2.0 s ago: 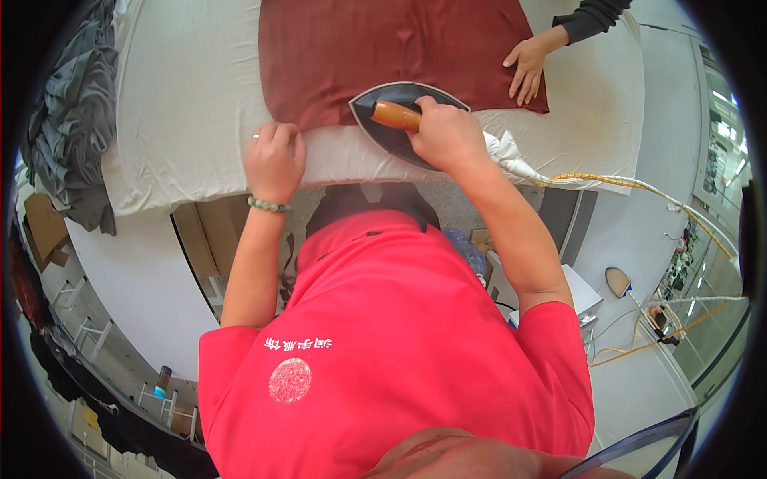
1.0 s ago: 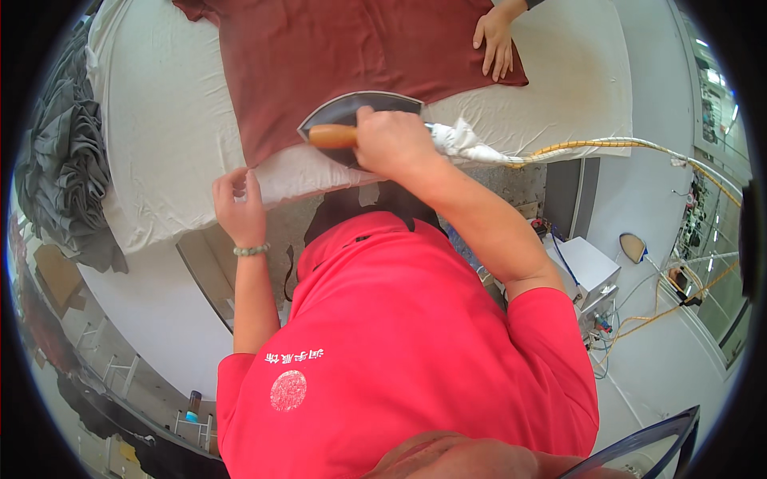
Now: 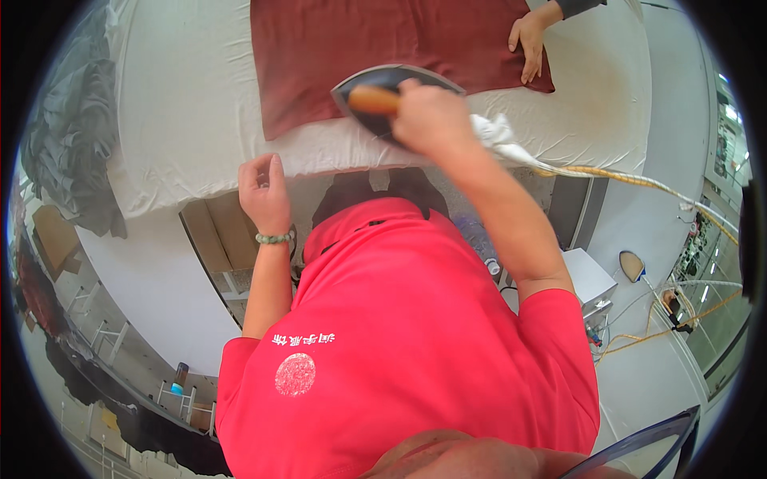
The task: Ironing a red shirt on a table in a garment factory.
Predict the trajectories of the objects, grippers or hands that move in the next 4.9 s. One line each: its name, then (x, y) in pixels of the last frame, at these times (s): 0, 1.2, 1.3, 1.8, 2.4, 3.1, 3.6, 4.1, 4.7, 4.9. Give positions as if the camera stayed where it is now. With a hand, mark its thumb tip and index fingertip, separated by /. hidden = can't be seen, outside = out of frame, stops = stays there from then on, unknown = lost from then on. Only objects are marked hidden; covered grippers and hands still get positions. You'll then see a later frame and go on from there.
steam iron with wooden handle: (393, 104) (333, 120) (336, 122) (370, 112) (313, 121) (549, 136) (597, 106) (603, 116) stops
dark red shirt: (386, 38) (386, 38) (386, 38) (382, 37) (393, 36) (393, 36) (393, 36) (396, 6) outside (399, 0)
left hand: (276, 157)/(273, 157) (248, 157)/(244, 157) (251, 150)/(247, 151) (264, 141)/(251, 145) (260, 236)/(266, 240) (285, 213)/(284, 218) (267, 154)/(251, 154) (268, 129)/(258, 131) (269, 126)/(252, 116) (277, 129)/(263, 118)
right hand: (401, 109)/(412, 98) (335, 139)/(339, 125) (340, 137)/(343, 125) (380, 117)/(385, 108) (308, 138)/(315, 127) (563, 132)/(565, 111) (610, 99)/(618, 93) (433, 108)/(432, 99) (457, 88)/(458, 84) (471, 88)/(472, 82)

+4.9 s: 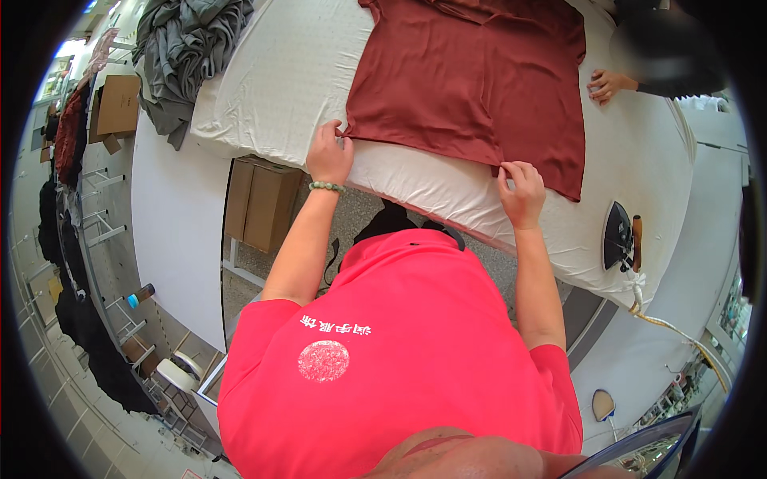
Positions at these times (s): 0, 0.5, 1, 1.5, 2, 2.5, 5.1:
dark red shirt: (477, 78) (471, 85) (495, 86) (536, 80) (567, 98) hidden hidden
left hand: (344, 136)/(338, 122) (336, 132)/(336, 130) (337, 132)/(329, 137) (333, 132)/(323, 138) (332, 135)/(319, 137) (431, 190)/(434, 182) unknown
right hand: (505, 170)/(508, 165) (495, 180)/(503, 161) (529, 195)/(540, 182) (594, 206)/(589, 204) (539, 204)/(533, 203) (521, 202)/(515, 203) unknown

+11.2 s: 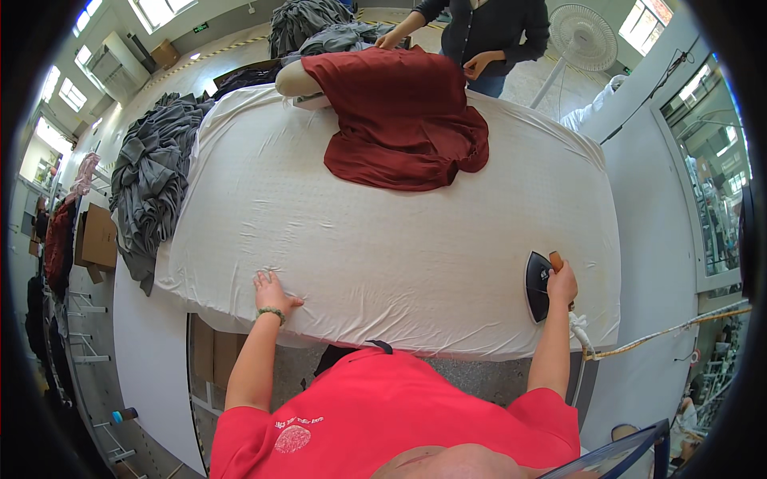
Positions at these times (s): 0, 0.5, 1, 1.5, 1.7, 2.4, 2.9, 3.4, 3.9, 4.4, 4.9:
steam iron with wooden handle: (543, 285) (543, 285) (543, 285) (542, 286) (540, 286) (543, 255) (543, 255) (543, 255) (543, 277) stops
right hand: (553, 271)/(562, 266) (554, 271)/(562, 265) (554, 270)/(562, 265) (553, 271)/(561, 265) (551, 271)/(560, 265) (510, 89)/(507, 93) (492, 56)/(477, 59) (499, 94)/(481, 92) (547, 254)/(569, 242) (549, 272)/(562, 270) (551, 272)/(561, 273)

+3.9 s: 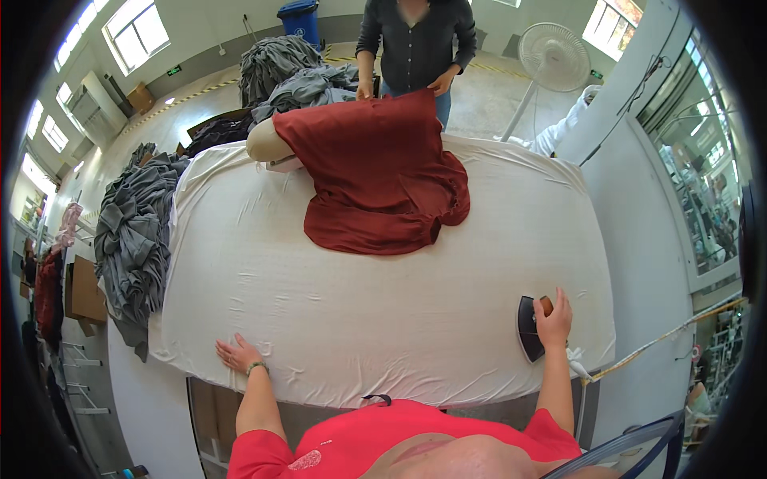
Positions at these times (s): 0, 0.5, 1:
right hand: (537, 302)/(558, 287) (540, 314)/(552, 310) (542, 314)/(552, 313)

